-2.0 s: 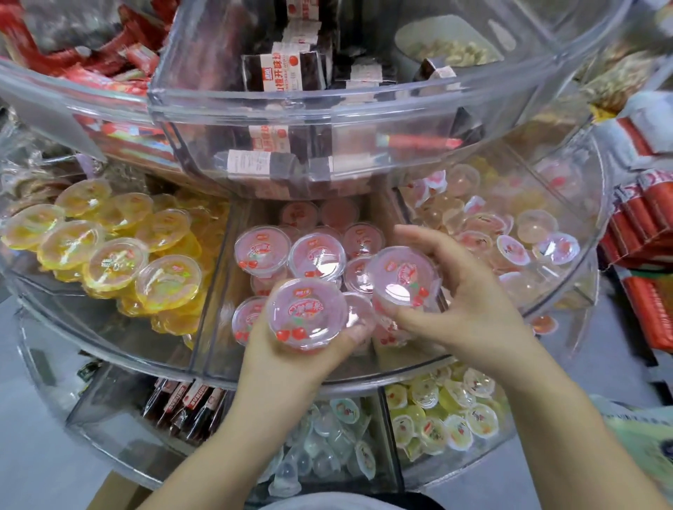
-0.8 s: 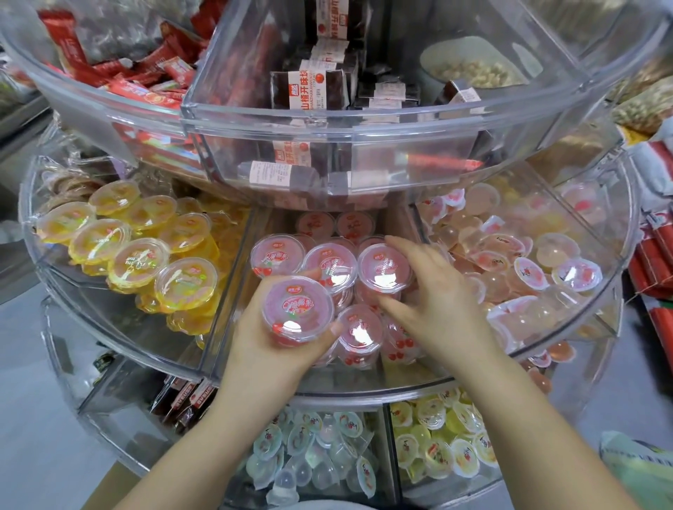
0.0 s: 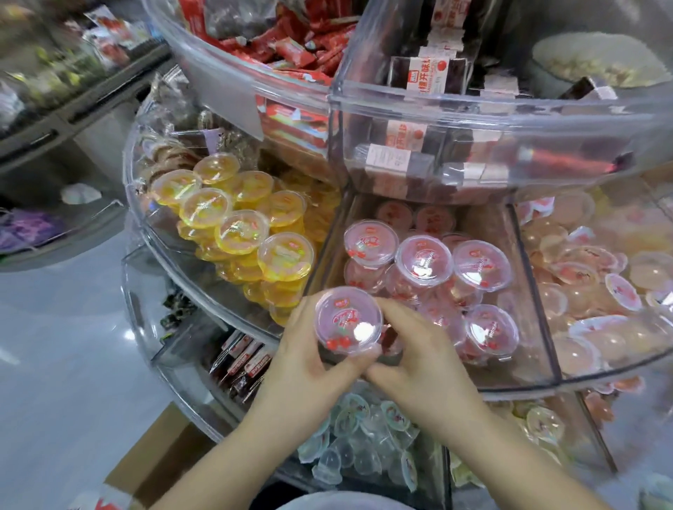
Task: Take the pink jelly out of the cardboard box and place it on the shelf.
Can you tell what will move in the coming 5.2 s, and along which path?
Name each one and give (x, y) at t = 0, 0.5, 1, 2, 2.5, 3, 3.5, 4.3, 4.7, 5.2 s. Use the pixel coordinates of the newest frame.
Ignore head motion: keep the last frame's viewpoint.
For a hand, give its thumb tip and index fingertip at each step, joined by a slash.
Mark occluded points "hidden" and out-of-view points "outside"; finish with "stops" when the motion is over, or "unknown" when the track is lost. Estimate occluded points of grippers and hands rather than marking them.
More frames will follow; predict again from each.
pink jelly cup: (348, 320) (352, 295) (349, 285) hidden hidden hidden hidden hidden hidden hidden
pink jelly cup: hidden hidden hidden hidden hidden hidden hidden (228, 472) (195, 477) (30, 448)
pink jelly cup: hidden hidden hidden hidden hidden hidden hidden hidden (188, 497) (9, 468)
pink jelly cup: hidden hidden hidden hidden hidden hidden hidden (214, 501) (172, 506) outside
left hand: (379, 351)/(364, 294) (353, 330)/(350, 276) (360, 348)/(317, 263) outside (197, 489)/(201, 485) unknown
right hand: (354, 360)/(338, 302) (351, 324)/(353, 284) (346, 313)/(353, 284) (163, 503)/(167, 501) (214, 466)/(213, 464) unknown

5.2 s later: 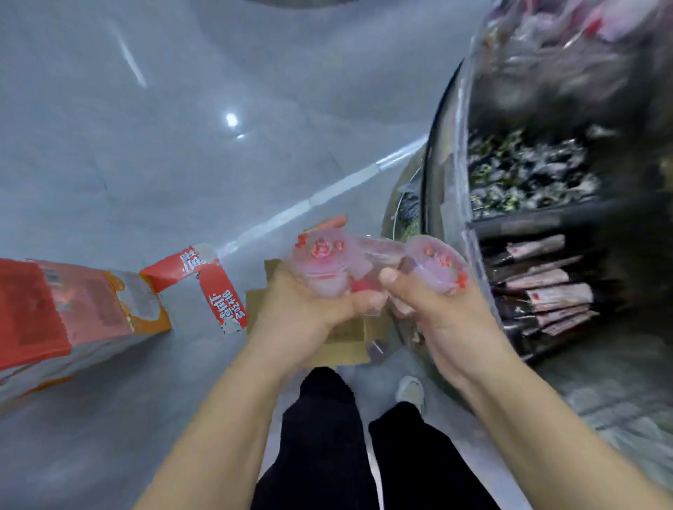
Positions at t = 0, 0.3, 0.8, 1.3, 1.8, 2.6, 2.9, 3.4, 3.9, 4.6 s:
pink jelly cup: (433, 266) hidden hidden outside outside outside outside stops
pink jelly cup: (373, 261) outside hidden hidden hidden hidden hidden hidden outside outside
pink jelly cup: (324, 259) outside hidden hidden hidden hidden hidden hidden hidden hidden
left hand: (384, 299)/(351, 219) outside unknown
right hand: (378, 280)/(383, 259) outside unknown

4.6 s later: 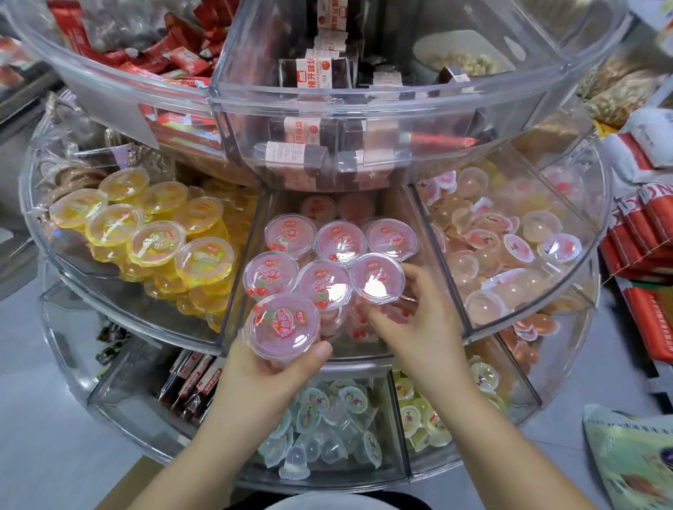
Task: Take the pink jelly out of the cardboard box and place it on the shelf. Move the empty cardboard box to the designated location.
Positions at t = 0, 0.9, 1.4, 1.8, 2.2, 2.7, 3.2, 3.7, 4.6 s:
pink jelly cup: (283, 326) (468, 292) (426, 272) (422, 272) (427, 273) (427, 273) hidden hidden hidden
open brown cardboard box: (137, 486) (137, 486) (137, 486) (137, 486) (137, 486) (137, 486) (137, 486) outside outside
left hand: (329, 350)/(320, 314) (441, 341)/(423, 283) (379, 305)/(378, 288) (377, 304)/(379, 288) (382, 301)/(382, 283) (94, 472)/(79, 468) outside outside outside
right hand: (355, 306)/(381, 266) (439, 329)/(449, 279) (418, 302)/(426, 243) (415, 301)/(420, 241) (416, 322)/(441, 234) (210, 458)/(192, 460) outside (213, 478)/(212, 455) outside

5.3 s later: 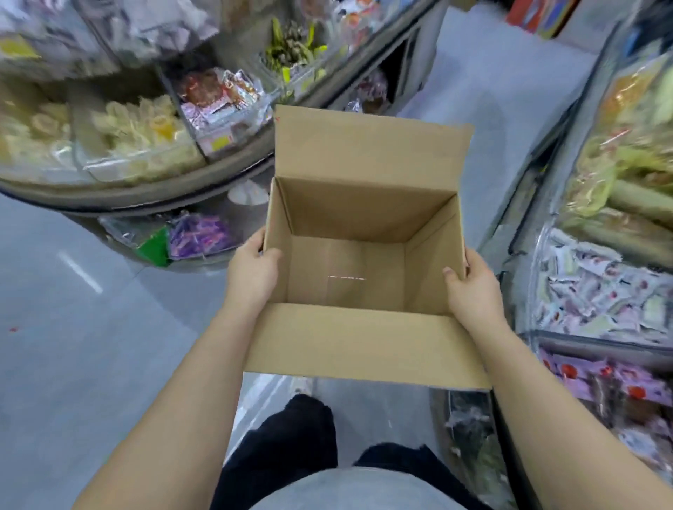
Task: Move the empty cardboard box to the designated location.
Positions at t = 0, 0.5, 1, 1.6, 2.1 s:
open brown cardboard box: (365, 258) (460, 107) (510, 15) outside outside
left hand: (277, 252)/(287, 231) (398, 88)/(413, 79) outside outside outside
right hand: (449, 264)/(451, 242) (526, 121)/(530, 111) (563, 16)/(563, 15) outside outside

